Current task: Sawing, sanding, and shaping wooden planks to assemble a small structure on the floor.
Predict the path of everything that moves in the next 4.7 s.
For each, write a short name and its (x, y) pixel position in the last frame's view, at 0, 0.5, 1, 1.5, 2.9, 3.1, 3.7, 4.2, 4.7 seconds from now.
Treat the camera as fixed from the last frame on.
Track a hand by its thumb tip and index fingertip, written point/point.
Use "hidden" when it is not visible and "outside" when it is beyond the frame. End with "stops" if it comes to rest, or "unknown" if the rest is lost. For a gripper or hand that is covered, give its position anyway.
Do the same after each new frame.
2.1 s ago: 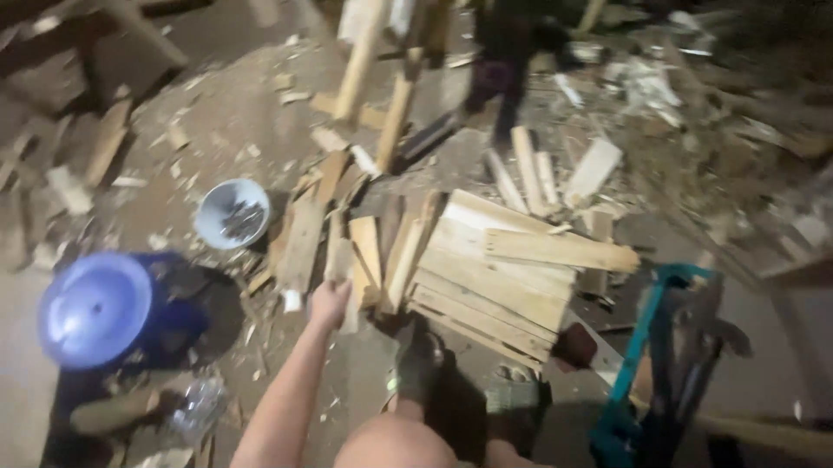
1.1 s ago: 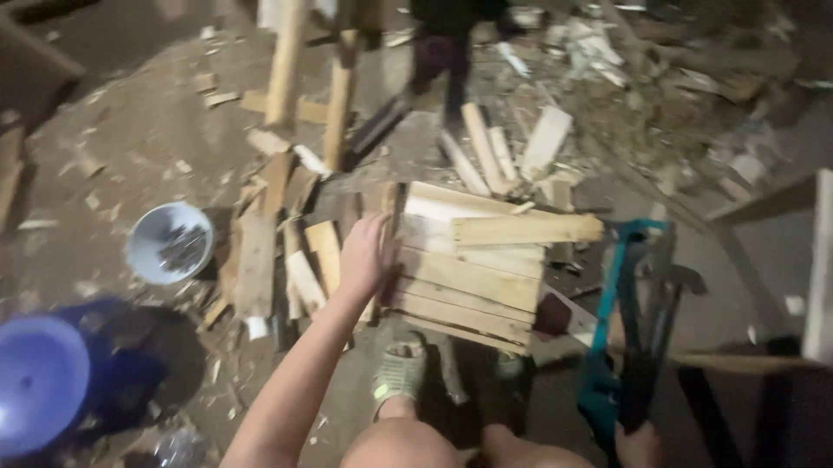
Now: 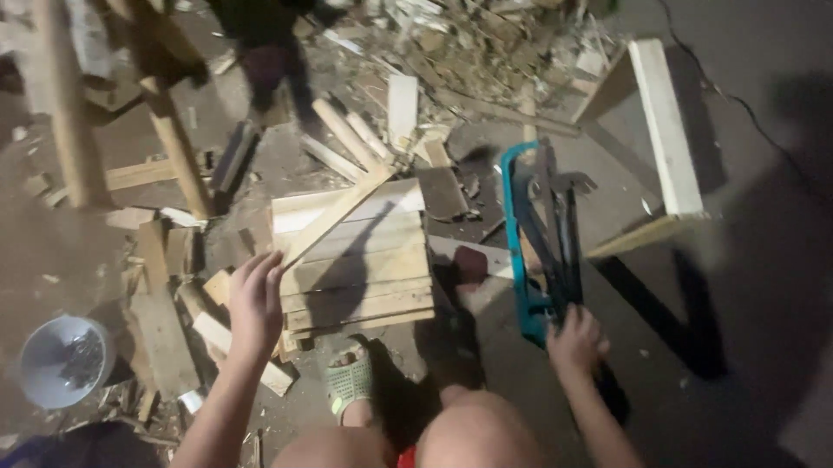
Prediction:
long yellowish wooden plank: (332, 217) (356, 271) (336, 280) (345, 276) (351, 278) (350, 276) (322, 273) (283, 269) (299, 262)
yellow-handled paintbrush: (534, 260) (534, 260) (534, 260) (534, 260) (570, 287) (567, 281) (516, 247) (354, 301) (491, 259)
curved dark machete: (547, 254) (579, 274) (570, 265) (580, 258) (574, 248) stops
left hand: (280, 268)/(282, 253) (287, 307)/(299, 331) (292, 338)/(283, 331) (303, 335)/(295, 328) (308, 333)/(306, 331) (306, 332)/(306, 329) (275, 327)/(279, 321) (247, 329)/(254, 320) (259, 326)/(267, 315)
right hand: (550, 330)/(571, 311) (524, 325)/(533, 316) (578, 328)/(596, 325) (586, 324)/(599, 306) (568, 312)/(576, 320) (562, 305)/(571, 311) (498, 289)/(504, 300) (400, 296)/(409, 312) (548, 285)/(545, 252)

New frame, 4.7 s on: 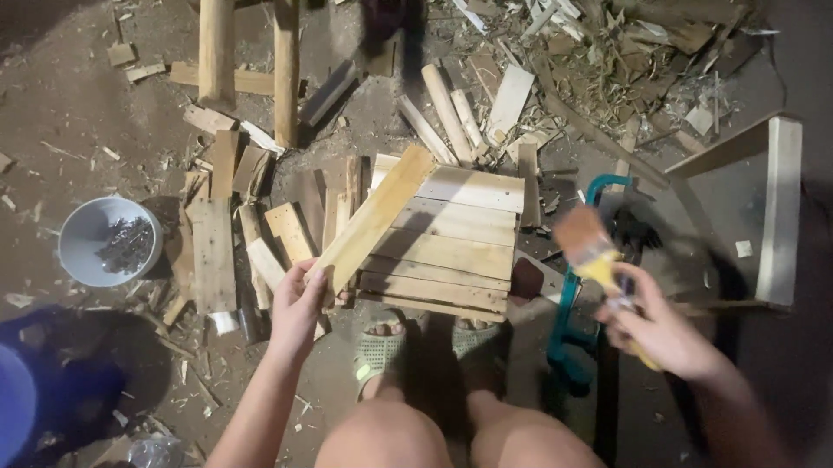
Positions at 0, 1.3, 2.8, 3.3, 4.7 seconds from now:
long yellowish wooden plank: (372, 218) (325, 225) (311, 223) (334, 226) (387, 237)
yellow-handled paintbrush: (603, 269) (520, 159) (520, 238) (446, 266) (555, 285)
left hand: (318, 271)/(325, 262) (274, 281)/(283, 274) (260, 279)/(266, 274) (278, 279)/(283, 272) (332, 273)/(329, 261)
right hand: (616, 306)/(616, 274) (539, 175)/(537, 153) (546, 238)/(552, 241) (471, 262)/(472, 259) (558, 309)/(580, 286)

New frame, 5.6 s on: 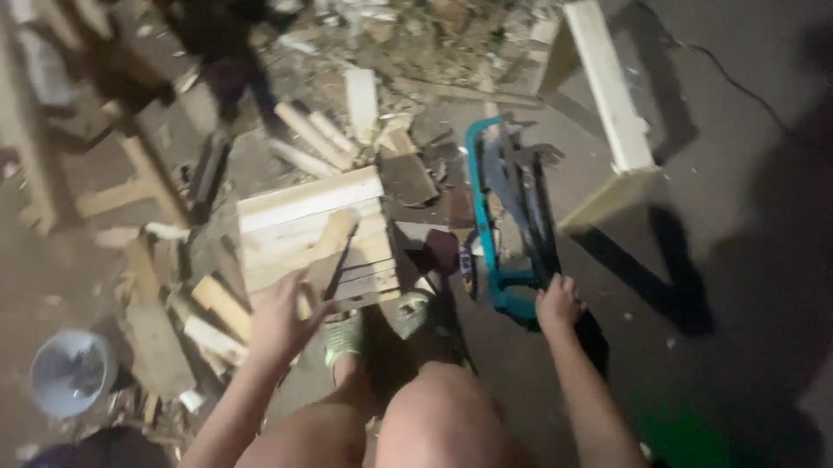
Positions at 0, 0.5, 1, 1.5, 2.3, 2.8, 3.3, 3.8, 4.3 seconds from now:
long yellowish wooden plank: (323, 260) (337, 262) (347, 243) (354, 240) stops
curved dark machete: (523, 224) (519, 210) (529, 222) (533, 232) (525, 239) (535, 222) (545, 220) (544, 186) (551, 202)
left hand: (330, 307)/(302, 274) (336, 298)/(332, 265) (338, 288)/(342, 246) (349, 273)/(342, 248) stops
right hand: (540, 291)/(556, 277) (545, 281)/(562, 265) (548, 284)/(563, 271) (521, 294)/(532, 277) (565, 316)/(577, 304) (606, 287)/(620, 270) (606, 275)/(617, 271) (576, 269)/(598, 263) (564, 269)/(585, 269)

